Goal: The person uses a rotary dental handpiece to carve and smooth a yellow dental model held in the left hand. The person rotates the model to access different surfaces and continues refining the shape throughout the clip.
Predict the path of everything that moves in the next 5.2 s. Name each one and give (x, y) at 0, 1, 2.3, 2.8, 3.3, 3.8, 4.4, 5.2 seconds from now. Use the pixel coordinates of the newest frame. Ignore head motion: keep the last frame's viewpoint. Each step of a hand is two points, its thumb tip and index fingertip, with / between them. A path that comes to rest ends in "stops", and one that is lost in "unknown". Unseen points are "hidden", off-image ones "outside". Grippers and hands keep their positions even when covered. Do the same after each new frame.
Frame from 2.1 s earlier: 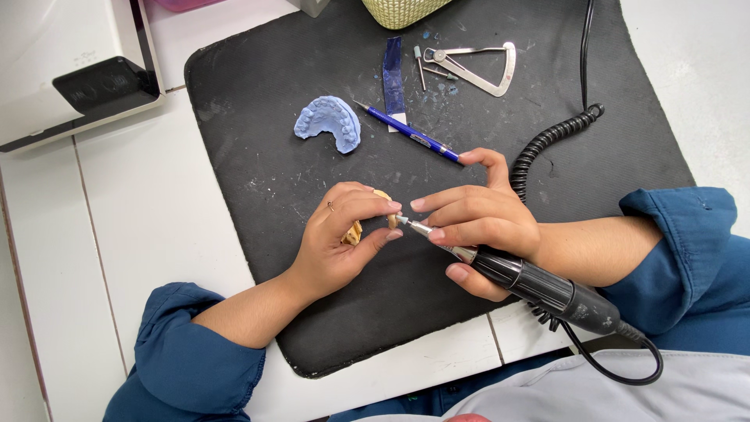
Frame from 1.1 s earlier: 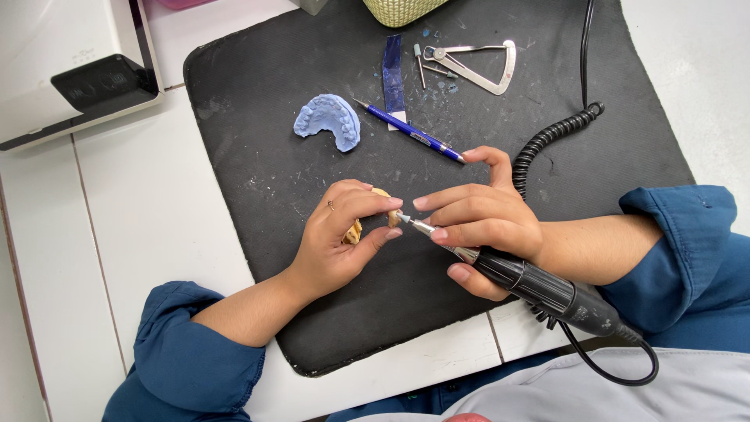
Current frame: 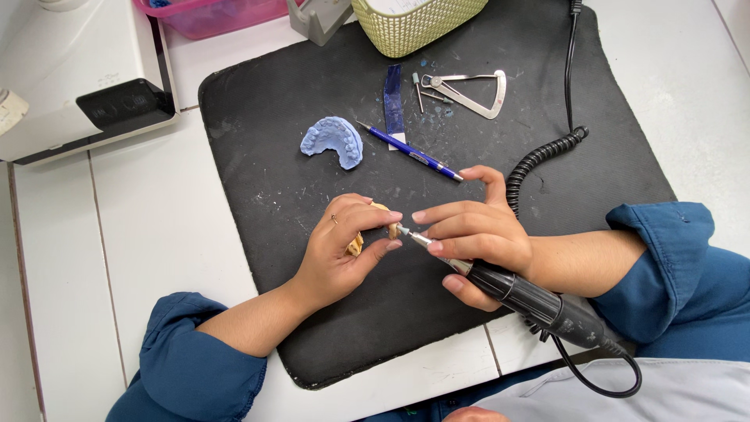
black rotary dental handpiece: (516, 292) (519, 274) (530, 264) (528, 266) (525, 268) (524, 270) (521, 285) (513, 292)
right hand: (448, 273)/(438, 251) (457, 261)/(445, 238) (468, 256)/(449, 239) (465, 257)/(447, 241) (463, 258)/(446, 240) (463, 261)/(445, 246) (461, 274)/(449, 254) (451, 281)/(441, 261)

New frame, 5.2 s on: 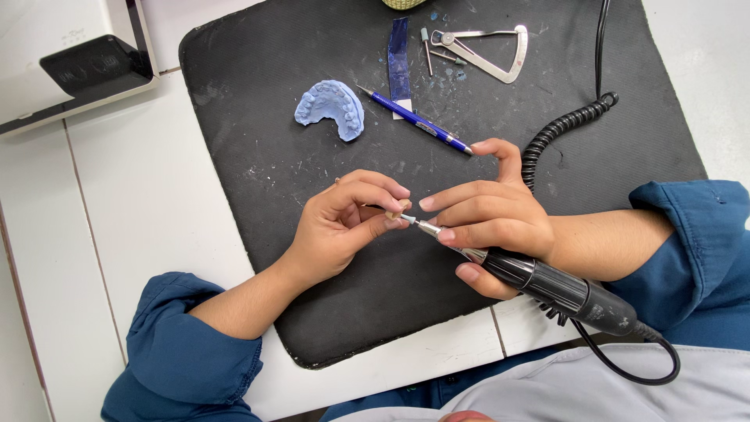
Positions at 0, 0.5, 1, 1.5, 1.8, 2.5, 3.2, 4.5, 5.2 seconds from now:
left hand: (393, 221)/(397, 208) (394, 223)/(399, 212) (393, 222)/(398, 213) (393, 222)/(398, 213) (393, 221)/(398, 214) (392, 221)/(399, 214) (391, 220)/(398, 211) (388, 219)/(395, 205) (384, 210)/(397, 187)
right hand: (460, 262)/(450, 241) (454, 265)/(446, 244) (455, 263)/(444, 243) (456, 266)/(445, 245) (456, 264)/(446, 244) (455, 265)/(445, 244) (451, 264)/(442, 246) (460, 262)/(447, 239) (469, 253)/(456, 226)

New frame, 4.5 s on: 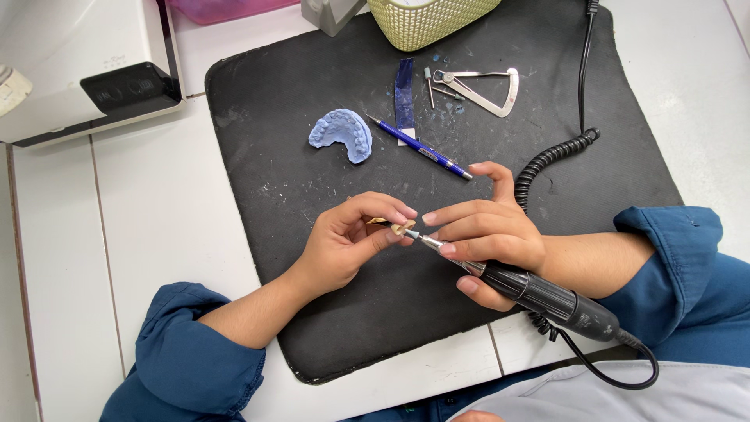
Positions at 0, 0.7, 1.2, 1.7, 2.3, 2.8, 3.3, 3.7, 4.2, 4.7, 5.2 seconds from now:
small tooth-coloured dental bridge: (402, 227) (401, 221) (401, 222) (404, 224) (405, 224) (402, 233) (411, 243) stops
left hand: (396, 235)/(402, 222) (392, 227)/(405, 207) (395, 229)/(400, 216) (397, 234)/(401, 223) (399, 234)/(405, 225) (401, 237)/(406, 225) (409, 250)/(410, 234) stops

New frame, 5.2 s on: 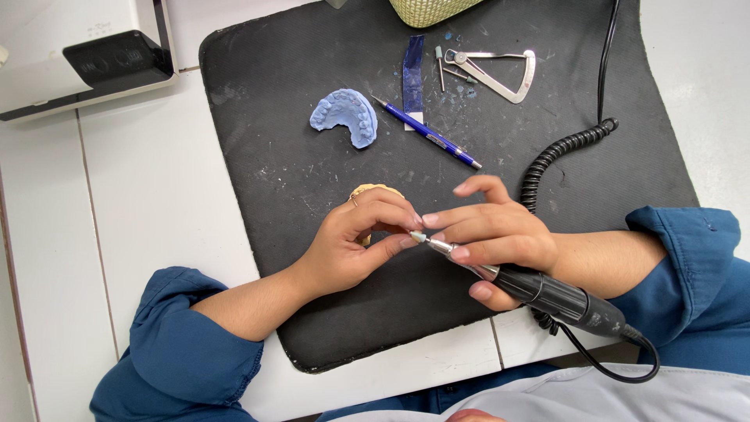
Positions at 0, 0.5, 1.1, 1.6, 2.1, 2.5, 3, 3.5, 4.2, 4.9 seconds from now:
small tooth-coloured dental bridge: (416, 236) (413, 230) (414, 231) (413, 234) (414, 233) (401, 209) (407, 216) (414, 215) (416, 229) (418, 229)
left hand: (412, 243)/(414, 227) (408, 237)/(412, 223) (409, 240)/(414, 226) (408, 241)/(413, 227) (408, 239)/(412, 225) (395, 218)/(405, 190) (394, 213)/(401, 198) (406, 221)/(415, 203) (412, 235)/(425, 220) (413, 236)/(423, 219)
right hand: (473, 288)/(463, 256) (471, 296)/(461, 264) (461, 286)/(452, 260) (466, 277)/(459, 250) (461, 300)/(451, 268) (471, 299)/(461, 268) (477, 278)/(470, 244) (479, 286)/(471, 251) (473, 276)/(464, 245) (467, 278)/(459, 245)

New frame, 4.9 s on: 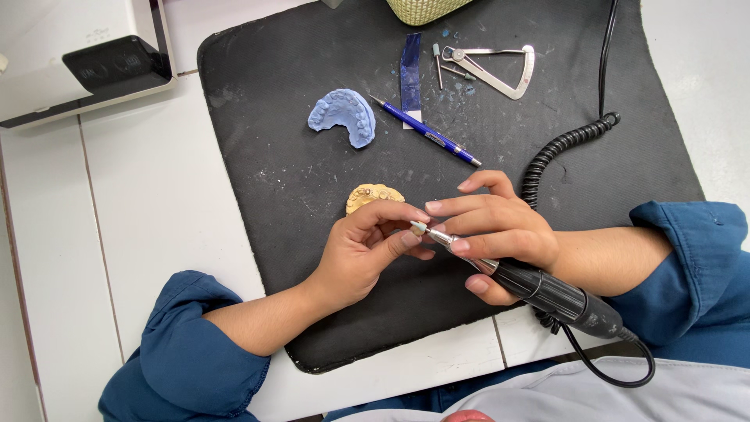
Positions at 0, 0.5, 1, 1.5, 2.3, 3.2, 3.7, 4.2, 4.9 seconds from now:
black rotary dental handpiece: (531, 284) (530, 280) (530, 283) (530, 283) (531, 282) (535, 282) (530, 305) (535, 281) (527, 292)
right hand: (468, 279)/(458, 246) (469, 276)/(459, 242) (468, 281)/(459, 248) (469, 277)/(463, 246) (468, 278)/(462, 247) (476, 278)/(470, 244) (466, 308)/(456, 278) (477, 274)/(471, 243) (463, 284)/(455, 258)

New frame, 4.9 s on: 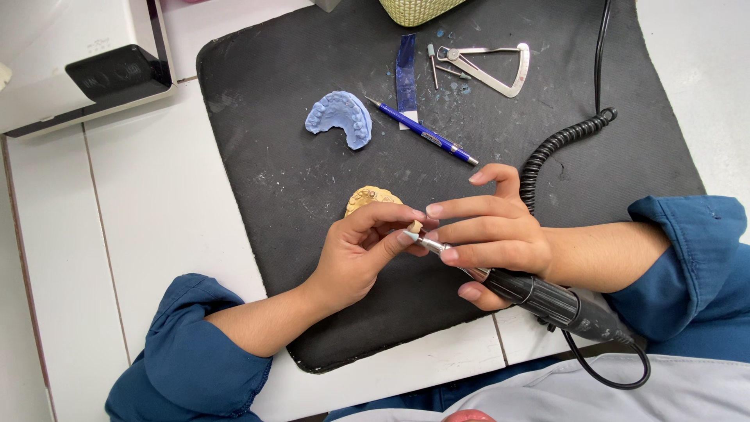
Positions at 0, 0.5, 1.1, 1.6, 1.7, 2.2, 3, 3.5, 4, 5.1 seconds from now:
black rotary dental handpiece: (524, 290) (529, 272) (525, 286) (532, 286) (530, 293) (524, 285) (527, 276) (519, 198) (517, 193) (536, 274)
small tooth-coloured dental bridge: (414, 227) (415, 228) (414, 225) (414, 226) (415, 223) (391, 220) (363, 215) (373, 221) (382, 237) (406, 233)
left hand: (408, 236)/(420, 219) (408, 238)/(420, 219) (408, 235)/(420, 217) (407, 235)/(419, 216) (406, 231)/(416, 212) (376, 222)/(379, 198) (361, 213)/(373, 199) (367, 221)/(380, 206) (371, 226)/(380, 219) (398, 239)/(402, 219)
right hand: (460, 283)/(451, 257) (467, 262)/(459, 231) (462, 279)/(453, 252) (469, 281)/(464, 247) (465, 294)/(457, 263) (460, 301)/(452, 275) (470, 286)/(461, 250) (475, 187)/(461, 148) (471, 185)/(456, 145) (470, 265)/(463, 240)

